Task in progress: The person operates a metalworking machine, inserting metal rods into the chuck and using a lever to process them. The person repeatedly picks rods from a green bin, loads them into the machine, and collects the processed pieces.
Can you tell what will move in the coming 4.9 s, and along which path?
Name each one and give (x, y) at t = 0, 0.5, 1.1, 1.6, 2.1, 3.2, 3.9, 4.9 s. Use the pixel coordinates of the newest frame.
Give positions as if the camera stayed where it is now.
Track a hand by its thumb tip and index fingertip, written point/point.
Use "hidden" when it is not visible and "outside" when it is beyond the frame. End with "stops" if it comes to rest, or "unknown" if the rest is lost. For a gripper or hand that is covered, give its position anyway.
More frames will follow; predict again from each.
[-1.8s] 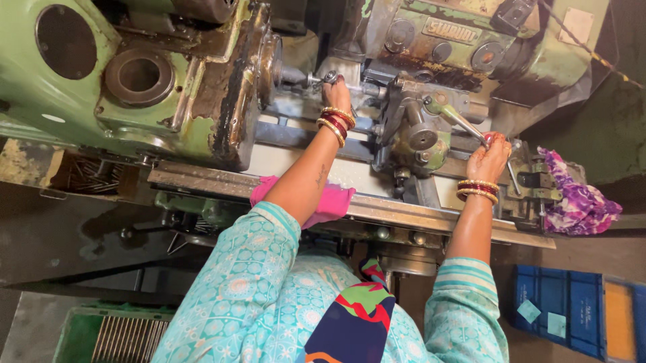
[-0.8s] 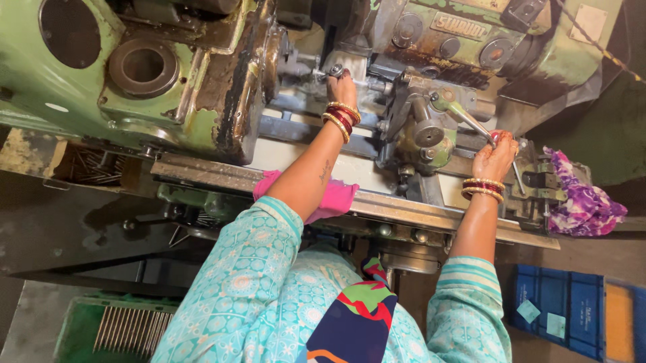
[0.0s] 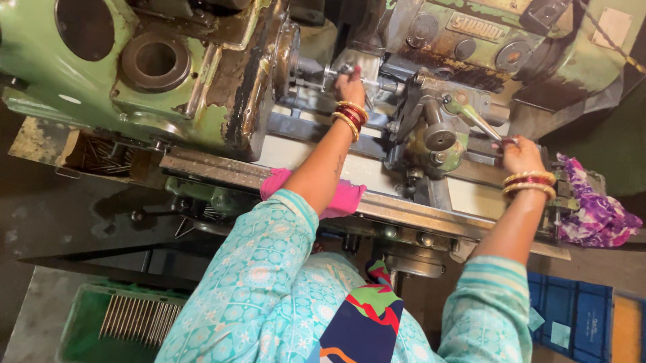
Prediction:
machine lever with black knob: (476, 120) (476, 119) (477, 118) (483, 119) (477, 137) stops
steel rod: (365, 96) (360, 97) (357, 94) (356, 89) hidden (216, 287) (227, 274) hidden
steel rod: (346, 71) (333, 77) (350, 78) (354, 73) (351, 77) hidden hidden hidden
small metal clamp ring with pin: (328, 78) hidden hidden hidden hidden (221, 282) (229, 272) (376, 248)
small metal clamp ring with pin: (346, 69) (331, 75) (329, 72) (328, 66) (327, 71) hidden hidden hidden
left hand: (355, 65)/(356, 76) (341, 70)/(344, 81) (334, 62)/(342, 67) (335, 58)/(341, 60) (371, 113)/(366, 110) (226, 285)/(217, 274) (240, 280)/(223, 267) (175, 338)/(178, 336)
right hand: (507, 142)/(505, 141) (509, 144)/(509, 139) (505, 144)/(504, 143) (525, 152)/(523, 140) (515, 249)/(513, 249) (243, 267)/(240, 274) (260, 260)/(259, 264) (391, 252)/(389, 251)

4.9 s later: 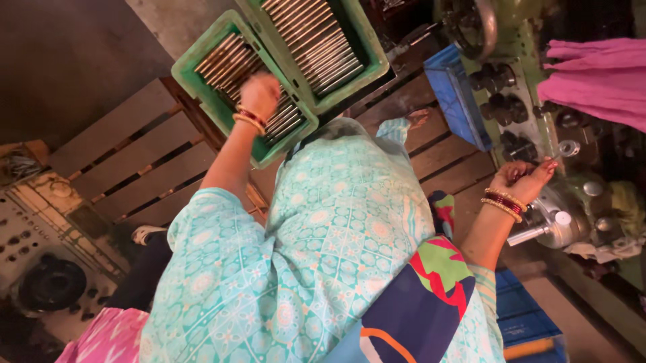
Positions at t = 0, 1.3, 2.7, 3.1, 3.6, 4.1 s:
steel rod: hidden (381, 42) (389, 67) (348, 22) (293, 4) (260, 5)
small metal clamp ring with pin: (568, 148) (472, 70) (396, 108) (348, 22) (293, 4) (260, 5)
left hand: (272, 86)/(275, 87) (373, 57)/(387, 31) (424, 117)/(411, 108) (379, 28)/(350, 26) outside/(293, 22) outside/(268, 16)
right hand: (559, 161)/(550, 159) (475, 93)/(467, 96) (405, 94)/(394, 118) (475, 138)/(475, 137) (461, 192)/(459, 190) (483, 169)/(484, 165)

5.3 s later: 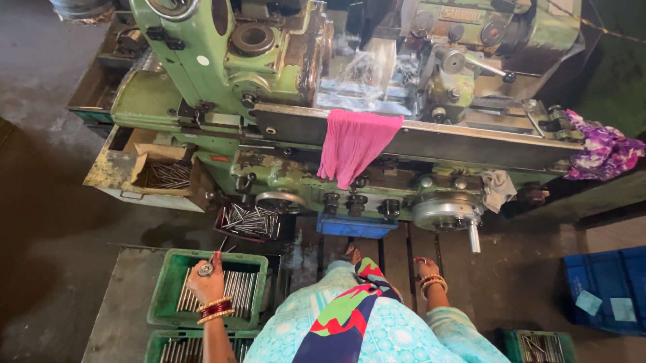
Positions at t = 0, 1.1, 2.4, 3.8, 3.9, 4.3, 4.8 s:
steel rod: (205, 269) (289, 192) (400, 24) (397, 19) (397, 19) (395, 19) (390, 25)
small metal clamp ring with pin: (205, 269) (285, 200) (395, 32) (392, 27) (392, 27) (391, 27) (387, 31)
left hand: (219, 252)/(213, 271) (290, 213)/(275, 226) (384, 55)/(382, 62) stops
right hand: (417, 256)/(413, 252) (397, 233)/(392, 233) (509, 92)/(507, 82) stops

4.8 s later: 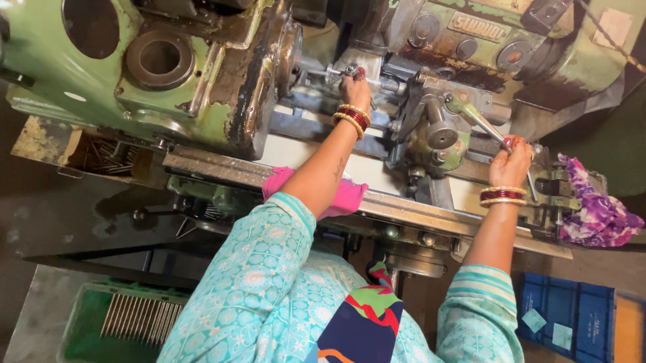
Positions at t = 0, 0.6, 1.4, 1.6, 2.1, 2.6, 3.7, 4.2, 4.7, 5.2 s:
machine lever with black knob: (481, 122) (478, 121) (475, 123) (483, 122) (511, 134) stops
steel rod: (376, 85) (353, 99) (359, 93) (357, 95) (328, 98) (270, 105) (195, 326) (206, 327) (222, 308) hidden
steel rod: (351, 71) (332, 79) (359, 79) (362, 80) (365, 75) (365, 75) hidden hidden hidden hidden
small metal clamp ring with pin: (351, 70) (329, 77) (334, 71) (332, 71) (337, 67) (337, 67) hidden hidden hidden hidden
small metal clamp ring with pin: (331, 76) hidden hidden hidden hidden hidden (242, 318) (251, 329) (235, 298) (319, 237)
left hand: (361, 70)/(362, 73) (340, 73)/(341, 82) (336, 62)/(342, 65) (336, 63)/(340, 66) (376, 112)/(358, 98) (270, 121)/(254, 106) (242, 322)/(237, 314) (254, 328)/(245, 311) (241, 294)/(235, 291) (261, 302)/(257, 293)
right hand: (507, 156)/(505, 142) (507, 146)/(510, 142) (492, 159)/(500, 150) (515, 157)/(522, 136) (542, 260)/(544, 259) (432, 257)/(441, 251) (255, 310)/(255, 313) (269, 307)/(266, 314) (259, 298)/(256, 289) (337, 246)/(339, 238)

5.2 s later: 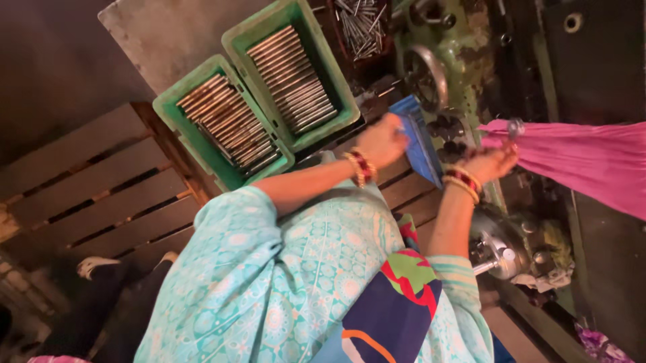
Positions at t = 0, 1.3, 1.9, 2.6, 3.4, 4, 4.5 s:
steel rod: hidden hidden hidden hidden (310, 62) (391, 151) (421, 132)
small metal clamp ring with pin: (515, 128) (477, 154) (461, 147) (455, 145) (427, 137) (428, 123) (419, 131)
left hand: (403, 136)/(400, 126) (257, 160)/(261, 148) (251, 156)/(257, 151) (248, 166)/(253, 162) (305, 80)/(307, 72) (427, 133)/(432, 122) (432, 142)/(433, 128)
right hand: (503, 147)/(510, 143) (478, 166)/(472, 163) (464, 161)/(456, 159) (460, 155)/(450, 155) (431, 150)/(423, 151) (440, 139)/(430, 141) (425, 131)/(408, 150)

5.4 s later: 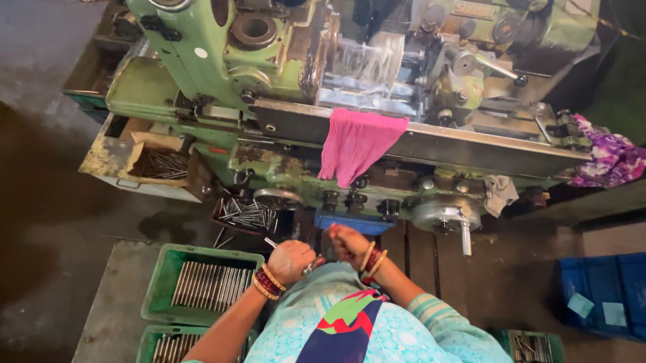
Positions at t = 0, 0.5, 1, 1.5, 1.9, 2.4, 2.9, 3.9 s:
machine lever with black knob: (496, 67) (496, 67) (496, 67) (506, 77) stops
steel rod: (283, 251) (270, 239) (384, 156) (403, 62) (396, 64) (399, 56) stops
small metal clamp ring with pin: (309, 267) (270, 239) (384, 156) (403, 61) (396, 63) (399, 55) stops
left hand: (321, 262)/(307, 262) (288, 231)/(271, 246) (404, 148)/(385, 150) (412, 59)/(413, 68) (402, 58)/(399, 65) (406, 53)/(404, 58) stops
right hand: (336, 228)/(336, 235) (398, 227)/(397, 229) (492, 156)/(486, 154) (530, 97)/(531, 86) (526, 106)/(529, 93) stops

